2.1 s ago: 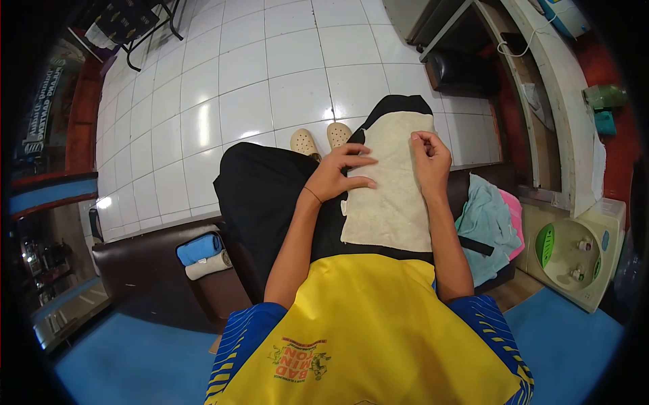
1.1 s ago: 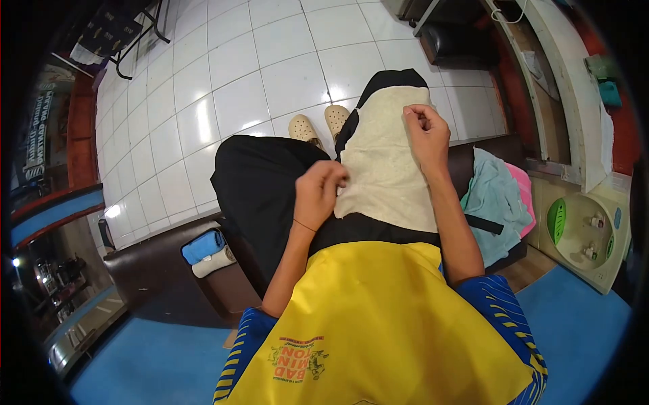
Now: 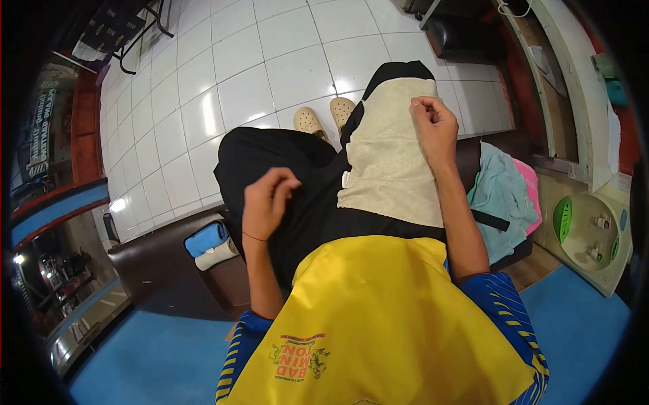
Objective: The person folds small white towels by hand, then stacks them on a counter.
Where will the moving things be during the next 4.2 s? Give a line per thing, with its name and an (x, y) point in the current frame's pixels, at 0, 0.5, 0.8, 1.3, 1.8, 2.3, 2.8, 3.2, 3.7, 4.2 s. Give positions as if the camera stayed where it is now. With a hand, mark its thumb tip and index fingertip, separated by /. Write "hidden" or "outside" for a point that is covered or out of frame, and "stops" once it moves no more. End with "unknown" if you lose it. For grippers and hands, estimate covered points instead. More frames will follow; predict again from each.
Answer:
left hand: (294, 182)/(296, 181) (351, 200)/(350, 188) (298, 165)/(301, 163) (375, 215)/(374, 180) (375, 231)/(385, 220) (369, 233)/(390, 218) (367, 232)/(390, 217) (385, 206)/(392, 197) (414, 205)/(427, 182) (405, 198)/(422, 186)

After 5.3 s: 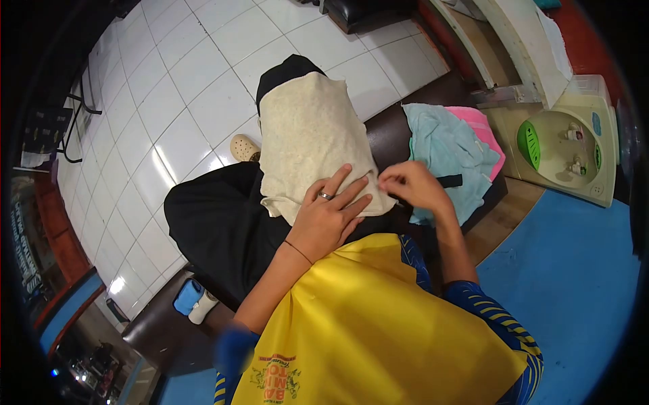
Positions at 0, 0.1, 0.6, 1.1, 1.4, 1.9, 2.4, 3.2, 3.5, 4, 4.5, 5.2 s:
left hand: (357, 220)/(370, 198) (354, 222)/(368, 203) (353, 225)/(382, 220) (359, 227)/(378, 220) (358, 228)/(376, 219) (363, 233)/(382, 220) (359, 236)/(374, 225) (350, 237)/(372, 234) (351, 238)/(372, 235) (353, 238)/(371, 235) (356, 238)/(371, 232) (349, 236)/(372, 221)
right hand: (385, 186)/(384, 180) (399, 163)/(398, 161) (393, 175)/(393, 172) (395, 168)/(396, 167) (416, 144)/(414, 146) (397, 178)/(394, 174) (392, 181)/(392, 178) (374, 217)/(373, 212) (399, 183)/(397, 178) (386, 207)/(385, 201) (408, 183)/(408, 184) (388, 209)/(388, 203)

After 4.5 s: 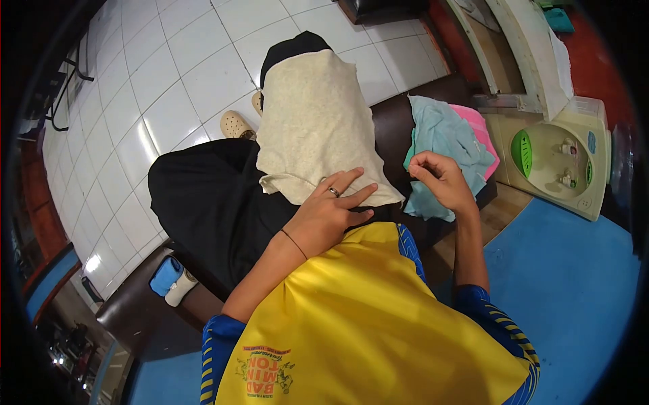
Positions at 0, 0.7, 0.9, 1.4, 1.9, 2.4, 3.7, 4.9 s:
left hand: (354, 221)/(371, 216) (348, 219)/(373, 205) (347, 219)/(370, 206) (345, 217)/(371, 201) (353, 187)/(347, 139) (353, 189)/(346, 139) (360, 158)/(349, 112) (355, 158)/(349, 120)
right hand: (410, 170)/(410, 171) (388, 195)/(388, 189) (391, 187)/(391, 185) (418, 77)/(422, 61) (368, 125)/(366, 124) (360, 125)/(360, 117) (313, 62)/(315, 61) (333, 76)/(331, 67)

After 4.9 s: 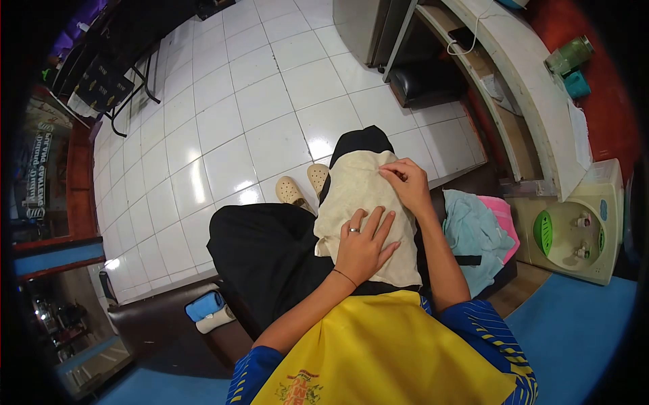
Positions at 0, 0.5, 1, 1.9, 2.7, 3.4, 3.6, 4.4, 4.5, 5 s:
right hand: (384, 173)/(383, 165) (394, 164)/(394, 156) (390, 154)/(391, 153) (434, 155)/(432, 155) (424, 160)/(419, 166) (403, 163)/(405, 165) (384, 167)/(386, 163) (372, 167)/(373, 158) (353, 166)/(353, 157) (382, 149)/(383, 147)

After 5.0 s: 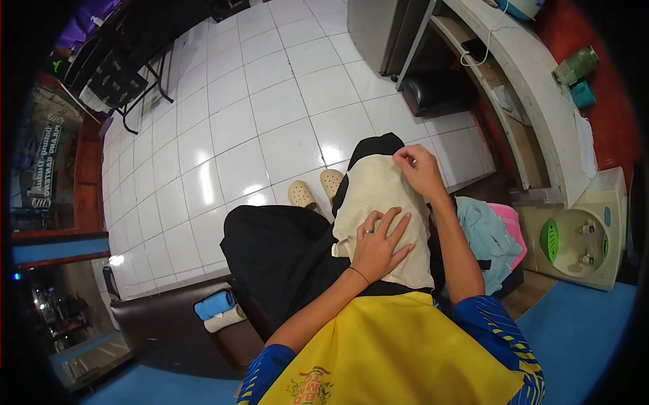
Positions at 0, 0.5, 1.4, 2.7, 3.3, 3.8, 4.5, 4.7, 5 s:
cream hand towel: (382, 220) (382, 220) (382, 220) (373, 223) (389, 141) (381, 195) (381, 226) (375, 227) (375, 228)
left hand: (409, 246)/(409, 216) (409, 247)/(409, 216) (408, 247)/(409, 216) (355, 179)/(335, 170) (302, 101)/(307, 101) (329, 242)/(329, 235) (332, 296)/(336, 288) (331, 302)/(332, 294) (395, 257)/(402, 234)
right hand: (401, 154)/(401, 153) (402, 160)/(401, 158) (430, 161)/(429, 161) (410, 174)/(405, 183) (459, 99)/(454, 93) (455, 222)/(452, 219) (466, 270)/(451, 265) (447, 241)/(443, 232) (387, 202)/(383, 187)

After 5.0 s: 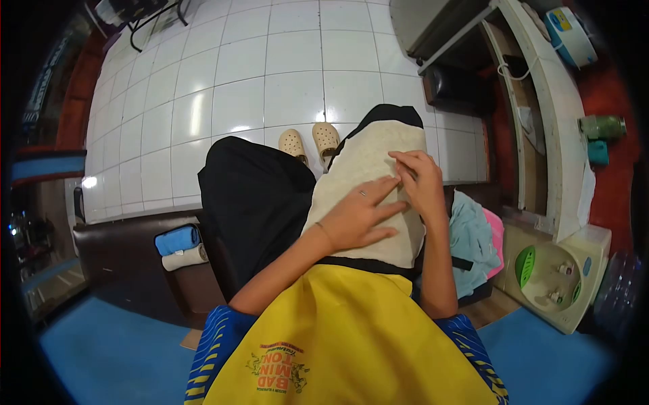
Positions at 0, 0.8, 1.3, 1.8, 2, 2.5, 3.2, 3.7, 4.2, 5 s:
left hand: (390, 230)/(403, 208) (395, 228)/(395, 187) (391, 218)/(379, 178) (391, 217)/(380, 177) (387, 206)/(368, 167) (385, 202)/(365, 170) stops
right hand: (394, 170)/(395, 154) (401, 134)/(402, 131) (381, 144)/(382, 143) (442, 120)/(444, 121) (400, 130)/(400, 118) (363, 135)/(363, 128) (355, 112)/(358, 108) (346, 116)/(355, 118) (357, 133)/(356, 129) (361, 120)/(365, 118)

